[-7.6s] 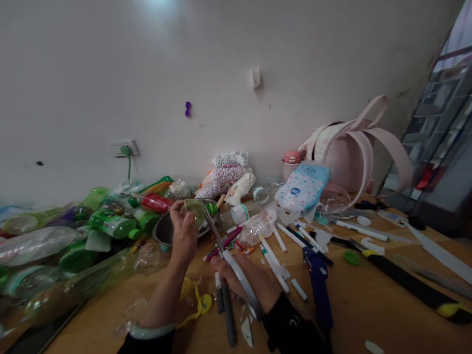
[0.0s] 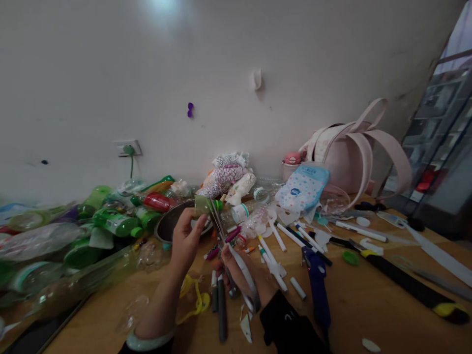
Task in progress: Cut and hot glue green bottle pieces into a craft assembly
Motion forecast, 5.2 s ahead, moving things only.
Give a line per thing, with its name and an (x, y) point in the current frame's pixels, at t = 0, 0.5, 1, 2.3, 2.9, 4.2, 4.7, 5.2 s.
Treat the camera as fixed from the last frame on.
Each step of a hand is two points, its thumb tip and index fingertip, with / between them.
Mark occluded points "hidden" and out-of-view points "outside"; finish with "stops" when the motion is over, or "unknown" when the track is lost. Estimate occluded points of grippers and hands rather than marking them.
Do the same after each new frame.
gray-handled scissors: hidden (224, 244) (223, 247) hidden (224, 247) (238, 236) (258, 224) (252, 227)
green plastic bottle top with cap: (207, 206) (206, 205) (204, 206) (207, 204) (206, 204) (227, 195) (255, 183) (247, 184)
left hand: (205, 215)/(206, 219) (205, 219)/(205, 227) (200, 211)/(198, 222) (207, 214)/(206, 223) (203, 212)/(201, 223) (226, 220)/(220, 211) (268, 263)/(258, 234) (233, 223)/(231, 219)

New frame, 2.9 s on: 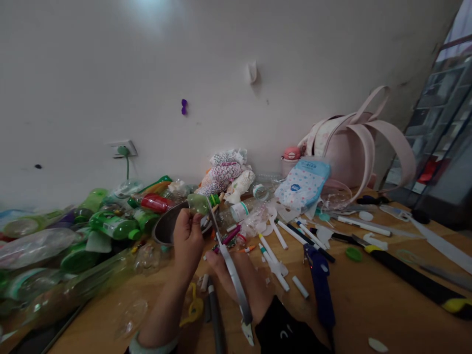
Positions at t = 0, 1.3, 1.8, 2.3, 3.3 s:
gray-handled scissors: (223, 248) (237, 236) (257, 223) (251, 226) (225, 245)
green plastic bottle top with cap: (202, 204) (224, 194) (253, 180) (244, 182) (200, 204)
left hand: (200, 212)/(197, 224) (224, 220)/(218, 210) (269, 263)/(258, 233) (230, 223)/(230, 218) (203, 219)/(201, 226)
right hand: (209, 252)/(215, 276) (229, 231)/(220, 251) (243, 226)/(239, 241) (245, 223)/(242, 248) (221, 244)/(218, 279)

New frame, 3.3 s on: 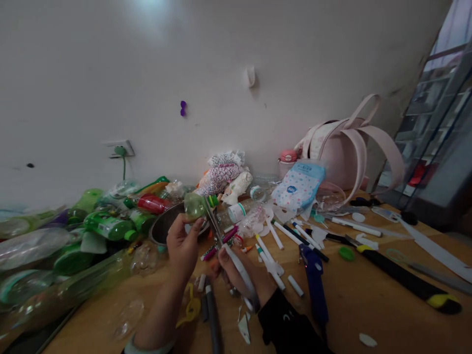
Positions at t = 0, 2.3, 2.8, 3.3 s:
gray-handled scissors: (223, 245) (251, 227) (217, 254) hidden
green plastic bottle top with cap: (199, 205) (243, 183) (192, 213) (196, 209)
left hand: (202, 219)/(199, 226) (240, 235)/(236, 227) (188, 218)/(184, 224) (196, 220)/(192, 224)
right hand: (219, 244)/(216, 278) (242, 223)/(237, 244) (217, 248)/(216, 290) unknown

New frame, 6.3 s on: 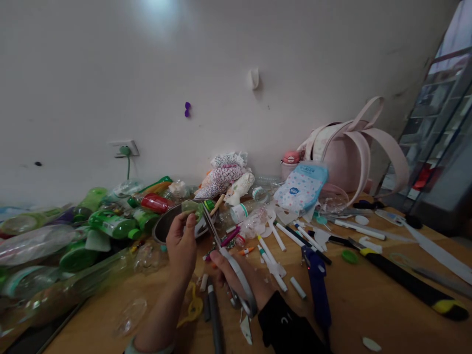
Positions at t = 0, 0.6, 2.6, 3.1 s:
gray-handled scissors: (221, 249) (218, 250) (253, 229) (251, 228)
left hand: (193, 215)/(195, 215) (188, 215)/(191, 216) (268, 275)/(251, 231) (264, 268)/(252, 236)

